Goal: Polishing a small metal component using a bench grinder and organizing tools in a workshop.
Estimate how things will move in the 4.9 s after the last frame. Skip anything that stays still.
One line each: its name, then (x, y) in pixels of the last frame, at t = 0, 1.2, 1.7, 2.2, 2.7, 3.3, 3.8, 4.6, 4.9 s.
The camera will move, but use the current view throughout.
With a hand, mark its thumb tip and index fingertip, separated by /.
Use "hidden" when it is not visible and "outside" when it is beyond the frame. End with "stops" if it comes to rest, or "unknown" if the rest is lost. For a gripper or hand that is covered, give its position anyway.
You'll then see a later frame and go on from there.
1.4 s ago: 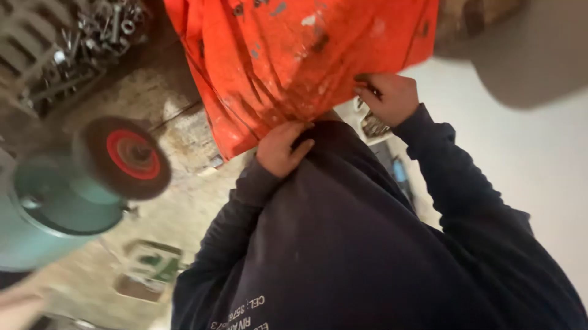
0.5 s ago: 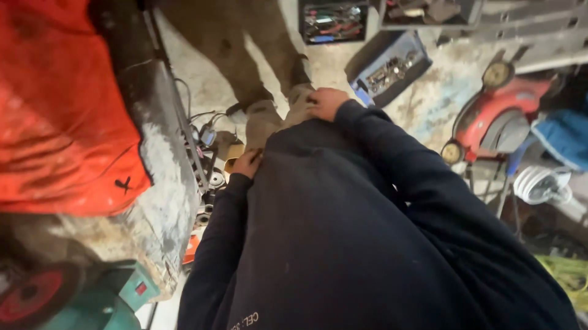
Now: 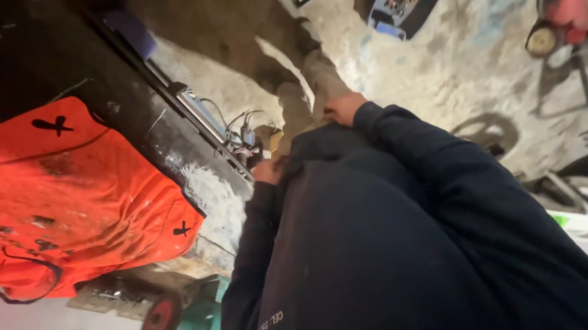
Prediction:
small rusty bolt with nut: hidden hidden (172, 51) outside (307, 43) (317, 35) (318, 35) outside outside
left hand: (283, 160)/(280, 155) (34, 228)/(16, 232) (175, 54)/(189, 47) outside (306, 43)/(310, 44) (313, 33)/(318, 34) (315, 35)/(320, 36) outside outside
right hand: (327, 117)/(327, 111) (348, 97)/(351, 90) (340, 106)/(338, 108) (279, 70)/(278, 73) outside/(283, 3) outside outside outside (347, 6)/(356, 0)

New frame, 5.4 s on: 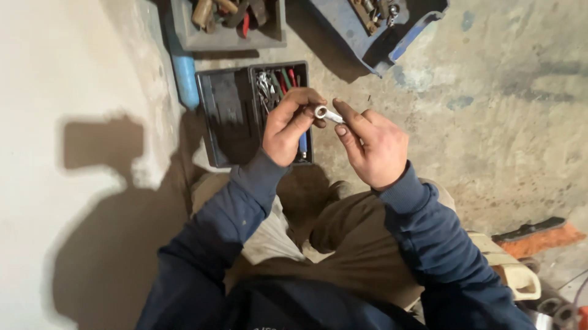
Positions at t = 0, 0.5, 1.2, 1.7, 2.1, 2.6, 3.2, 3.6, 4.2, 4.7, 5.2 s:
small rusty bolt with nut: (317, 110) (306, 100) (419, 190) (434, 192) (423, 190) (426, 194) (434, 208) (410, 231) (467, 264) (478, 263) (496, 256)
shiny combination wrench: (335, 118) (340, 113) (291, 160) (277, 151) (277, 151) hidden hidden hidden hidden hidden hidden
left hand: (310, 109)/(320, 102) (304, 108)/(312, 97) (410, 199)/(424, 189) (420, 199)/(432, 190) (405, 200)/(424, 191) (412, 203)/(427, 193) (420, 214)/(433, 206) (385, 236)/(402, 230) (444, 263)/(458, 264) (459, 265)/(477, 262) (477, 258)/(497, 250)
right hand: (338, 127)/(336, 101) (346, 120)/(345, 107) (299, 169)/(306, 164) (282, 142)/(285, 137) (269, 126)/(274, 121) (269, 142)/(280, 142) (268, 140)/(281, 117) (268, 110)/(270, 91) (279, 131)/(281, 123) (287, 126)/(289, 130) (277, 161)/(279, 153)

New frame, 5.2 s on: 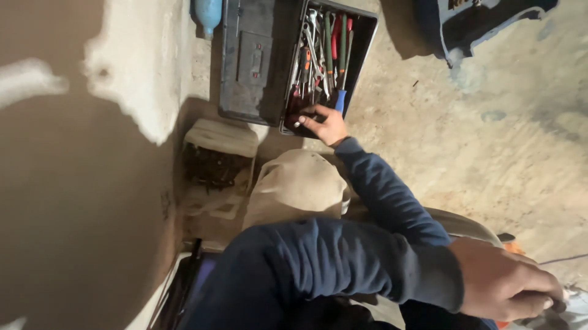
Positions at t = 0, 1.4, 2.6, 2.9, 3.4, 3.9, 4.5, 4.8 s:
small rusty bolt with nut: (558, 304) (517, 298) hidden hidden (511, 303) (519, 303) (514, 304) (523, 323)
bunch of pliers, wrenches and screwdriver: (336, 55) (336, 55) (336, 55) (336, 55) (332, 57) (332, 62) (325, 60) (330, 64)
left hand: (537, 302)/(554, 296) (504, 302)/(516, 297) (516, 315)/(521, 310) (501, 314)/(514, 306) (498, 306)/(508, 299) (506, 307)/(516, 298) (501, 310)/(510, 300) (510, 323)/(522, 315)
right hand: (300, 123)/(302, 112) (312, 82)/(341, 52) (318, 96)/(340, 59) (312, 85)/(339, 53) (311, 71)/(353, 47) (311, 73)/(356, 55) (312, 66)/(350, 50) (317, 74)/(356, 52)

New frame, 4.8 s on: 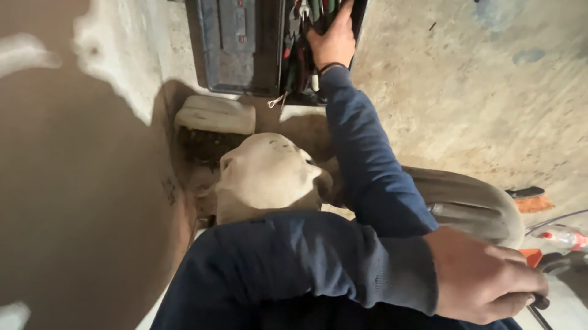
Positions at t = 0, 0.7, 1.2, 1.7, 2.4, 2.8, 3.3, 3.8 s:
small rusty bolt with nut: (539, 302) (549, 310) (537, 289) (525, 290) (514, 290) (522, 286) hidden hidden
bunch of pliers, wrenches and screwdriver: (323, 15) (357, 48) (416, 71) (422, 74) (421, 85) (434, 87) (428, 75) (446, 76)
left hand: (524, 302)/(539, 292) (538, 313)/(549, 309) (526, 292)/(535, 286) (512, 297)/(517, 288) (506, 292)/(510, 286) (515, 290)/(520, 283) (519, 281)/(528, 274) (515, 274)/(526, 263)
right hand: (311, 29)/outside (345, 45)/(353, 29) (405, 75)/(411, 69) (413, 79)/(433, 66) (429, 87)/(438, 82) (402, 73)/(416, 61) (412, 71)/(418, 67) (389, 84)/(398, 73)

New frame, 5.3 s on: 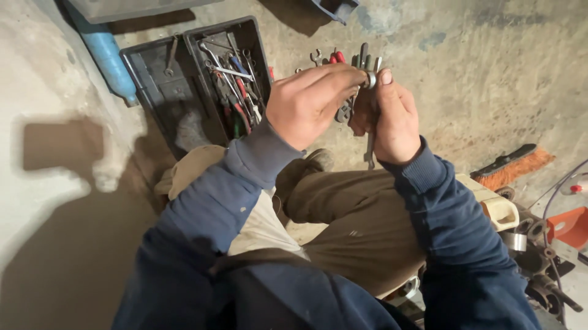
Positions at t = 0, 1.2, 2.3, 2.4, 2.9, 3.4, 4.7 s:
small rusty bolt with nut: (364, 80) (411, 102) (437, 139) (434, 138) (431, 144) stops
silver ring-end wrench: (371, 115) (429, 120) (452, 153) (449, 152) (447, 157) (446, 157) (441, 160)
right hand: (392, 75)/(366, 104) (432, 119)/(427, 112) (453, 153)/(447, 147) (450, 153)/(443, 145) stops

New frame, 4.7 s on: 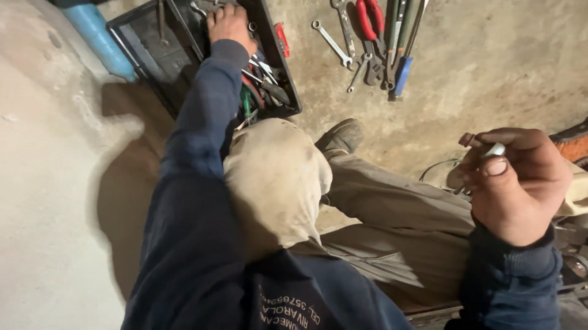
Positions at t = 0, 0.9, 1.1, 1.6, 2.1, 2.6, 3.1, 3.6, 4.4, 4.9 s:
small rusty bolt with nut: (475, 142) (478, 167) (488, 177) (491, 143) (495, 175) (459, 172) (472, 189) (490, 194) (504, 189) (486, 189)
silver ring-end wrench: (492, 153) (509, 181) (525, 183) (519, 158) (538, 190) (491, 174) (502, 198) (515, 209) (541, 201) (522, 195)
dull steel open-end wrench: hidden outside (227, 53) (354, 119) (433, 178) (434, 192) (446, 192) (463, 195) (466, 196) (458, 208)
left hand: (251, 37)/(242, 14) (201, 27)/(191, 13) (252, 96)/(250, 49) (340, 128)/(368, 128) (445, 189)/(445, 150) (436, 217)/(435, 192) (443, 215)/(439, 195) (452, 204)/(480, 191) (464, 225)/(479, 193) (455, 241)/(457, 209)
right hand: (496, 158)/(491, 146) (517, 191)/(503, 164) (532, 203)/(499, 168) (554, 174)/(484, 125) (566, 215)/(497, 150) (529, 206)/(460, 149) (515, 238)/(477, 166) (511, 233)/(516, 174) (564, 240)/(521, 170) (550, 230)/(501, 166)

